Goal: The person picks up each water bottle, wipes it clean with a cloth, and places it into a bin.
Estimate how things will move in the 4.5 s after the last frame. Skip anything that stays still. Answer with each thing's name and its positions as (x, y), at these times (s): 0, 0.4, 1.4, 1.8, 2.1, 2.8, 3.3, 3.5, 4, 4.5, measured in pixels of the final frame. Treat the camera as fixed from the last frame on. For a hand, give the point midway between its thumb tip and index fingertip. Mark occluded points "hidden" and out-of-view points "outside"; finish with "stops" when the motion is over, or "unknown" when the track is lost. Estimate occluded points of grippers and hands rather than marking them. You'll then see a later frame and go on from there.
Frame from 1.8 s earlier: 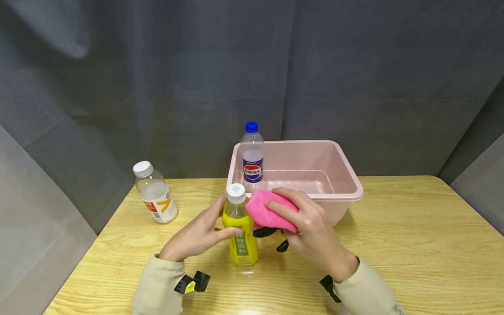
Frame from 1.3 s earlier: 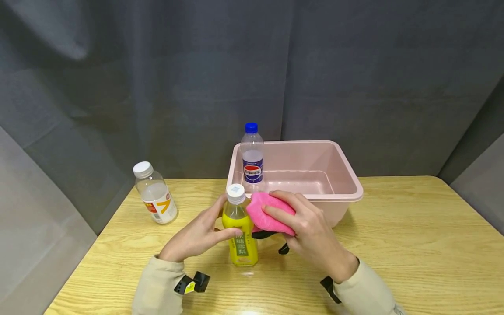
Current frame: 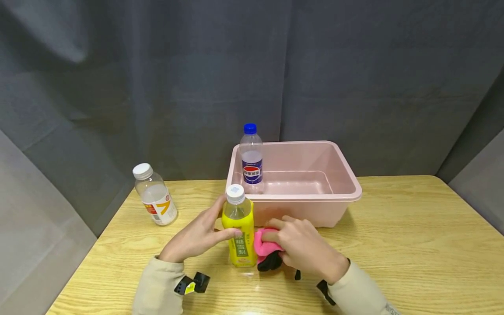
pink and black cloth: (268, 248) (269, 215) (266, 250) (267, 254) (269, 227) (270, 215) (267, 231) (267, 246) (267, 254) (269, 213)
right hand: (278, 241) (279, 214) (280, 243) (281, 246) (278, 225) (280, 214) (277, 230) (278, 242) (280, 246) (279, 212)

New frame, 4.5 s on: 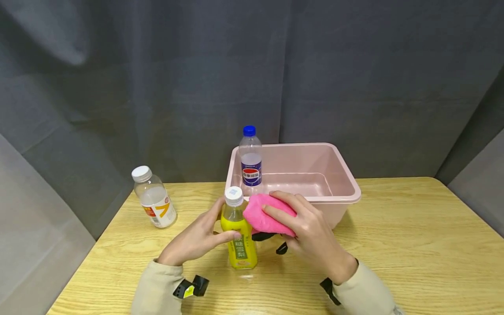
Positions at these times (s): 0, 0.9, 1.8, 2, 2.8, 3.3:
pink and black cloth: (268, 216) (266, 236) (268, 238) (268, 222) (267, 219) (272, 229)
right hand: (278, 215) (276, 236) (277, 233) (279, 219) (280, 216) (286, 222)

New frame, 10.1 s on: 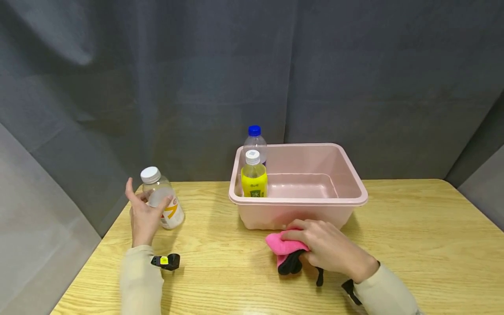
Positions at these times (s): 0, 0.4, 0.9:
clear bottle with white and orange label: (163, 199) (181, 210) (198, 219)
left hand: (161, 186) (186, 193) (203, 202)

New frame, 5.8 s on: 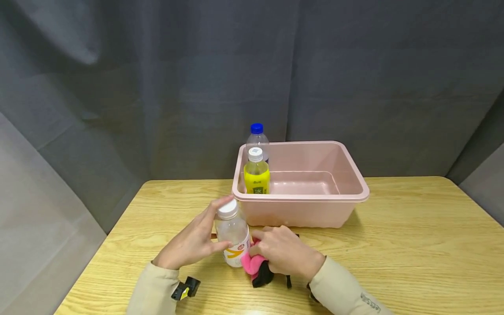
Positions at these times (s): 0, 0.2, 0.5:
pink and black cloth: (256, 266) (256, 260) (254, 233)
right hand: (266, 254) (267, 244) (265, 221)

